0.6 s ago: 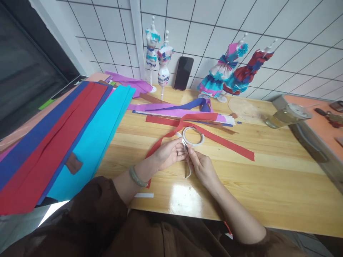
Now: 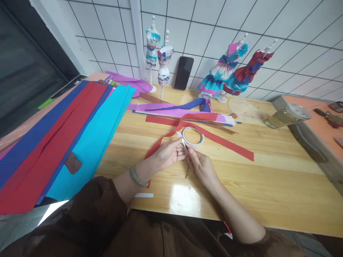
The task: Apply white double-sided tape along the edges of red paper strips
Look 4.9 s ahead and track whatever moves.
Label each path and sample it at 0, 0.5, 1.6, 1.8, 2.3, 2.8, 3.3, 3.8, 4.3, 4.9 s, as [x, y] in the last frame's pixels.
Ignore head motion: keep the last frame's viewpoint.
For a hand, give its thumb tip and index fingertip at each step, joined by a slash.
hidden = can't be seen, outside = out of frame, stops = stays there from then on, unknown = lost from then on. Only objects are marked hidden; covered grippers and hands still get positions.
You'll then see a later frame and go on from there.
white double-sided tape strip: [185, 146] [185, 146] [183, 148] [186, 155] [187, 157] [194, 157] [191, 160] [190, 165] [187, 170] [193, 162]
black and yellow thread snips: [187, 148] hidden [195, 148] [209, 150] [200, 152] [210, 150] [204, 153] [199, 158] [194, 162] [205, 155]
red paper strip: [178, 127] [178, 127] [178, 127] [178, 127] [184, 131] [185, 132] [177, 134] [175, 131] [178, 122] [163, 109]
left hand: [183, 139]/[190, 143] [183, 139]/[190, 143] [176, 132]/[187, 140] [180, 135]/[193, 147] [184, 139]/[196, 153] [181, 136]/[184, 145] [168, 130]/[168, 135] [163, 127]/[166, 130] [169, 115]/[173, 116] [172, 128]/[172, 133]

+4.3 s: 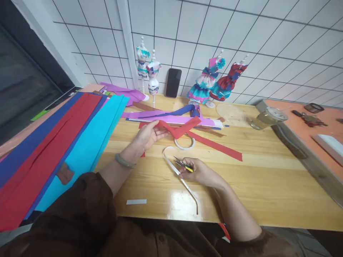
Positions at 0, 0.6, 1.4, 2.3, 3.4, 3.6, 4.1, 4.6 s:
white double-sided tape strip: [178, 173] [183, 165] [175, 156] [171, 154] [173, 152] [173, 156] [169, 151] [167, 154]
black and yellow thread snips: [185, 166] [194, 157] [186, 156] [189, 155] [195, 154] [193, 156] [188, 158] [194, 152]
red paper strip: [168, 128] [153, 116] stops
left hand: [159, 122]/[163, 122] [163, 134]/[163, 139] [170, 146]/[174, 149] [168, 144]/[165, 147] [164, 142]/[163, 143] [163, 141]/[163, 144] stops
right hand: [180, 176]/[183, 173] [182, 167]/[190, 163] [178, 160]/[182, 160] [179, 159]/[186, 160] [184, 157]/[189, 160] [183, 158]/[188, 159] [180, 162]/[184, 161] [187, 152]/[189, 155]

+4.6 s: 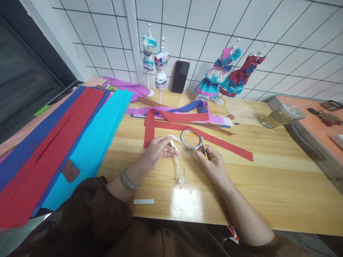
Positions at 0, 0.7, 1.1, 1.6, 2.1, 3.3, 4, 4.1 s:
black and yellow thread snips: [205, 152] [187, 164] [187, 163] [187, 162] [188, 162] [186, 156] stops
left hand: [173, 137]/[173, 144] [176, 138]/[174, 146] [177, 139]/[174, 144] [179, 143]/[179, 145] [180, 145]/[179, 147] [176, 141]/[184, 141] stops
right hand: [198, 152]/[199, 154] [188, 157]/[182, 165] [189, 155]/[182, 165] [188, 155]/[183, 166] [187, 154]/[184, 167] [187, 154]/[185, 167] [187, 159]/[191, 169] [187, 162]/[193, 170]

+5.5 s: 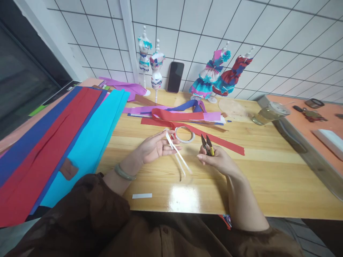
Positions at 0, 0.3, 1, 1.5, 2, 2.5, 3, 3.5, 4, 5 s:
black and yellow thread snips: [208, 147] [196, 148] [193, 152] [206, 147] [190, 151] [200, 147] [198, 144] [187, 155] [183, 157] [182, 155]
right hand: [197, 156]/[206, 157] [186, 157]/[195, 156] [183, 164]/[191, 162] [197, 157]/[203, 157] [179, 163]/[186, 159] [190, 154]/[196, 155] [191, 149]/[195, 153] [188, 151]/[185, 161] [185, 152]/[179, 161] [183, 151]/[180, 161]

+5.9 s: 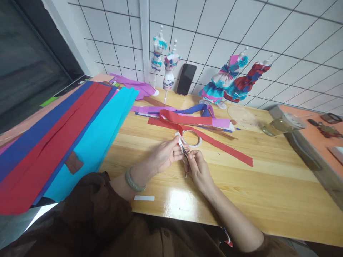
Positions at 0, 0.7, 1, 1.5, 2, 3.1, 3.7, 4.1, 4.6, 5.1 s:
left hand: [179, 136]/[185, 142] [178, 137]/[185, 141] [178, 138]/[184, 142] [178, 138]/[183, 142] [178, 139]/[184, 143] [178, 138]/[187, 145] [177, 137]/[184, 142] [182, 140]/[190, 144] [184, 143]/[191, 143] [180, 139]/[188, 136]

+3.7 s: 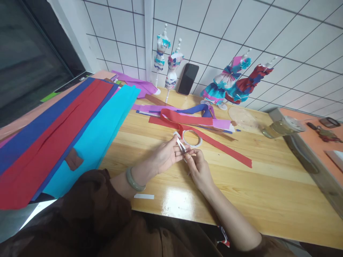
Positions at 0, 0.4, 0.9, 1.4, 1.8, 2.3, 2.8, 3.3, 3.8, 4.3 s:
black and yellow thread snips: [184, 150] [185, 151] [187, 152] [188, 153] [189, 154] [189, 154] [189, 154] [189, 155] [188, 153] [204, 166]
left hand: [178, 136]/[185, 141] [183, 140]/[191, 144] [185, 143]/[192, 142] [181, 139]/[189, 136] [182, 139]/[188, 135] [182, 139]/[188, 135] [182, 139]/[188, 135] [182, 139]/[187, 135] [179, 136]/[184, 132] [176, 134]/[180, 132]
right hand: [187, 156]/[189, 156] [188, 156]/[189, 155] [189, 156]/[190, 155] [189, 157]/[190, 157] [193, 154]/[192, 158] [193, 154]/[193, 158] [193, 154]/[193, 158] [192, 154]/[193, 158] [192, 155]/[191, 155] [196, 174]/[194, 166]

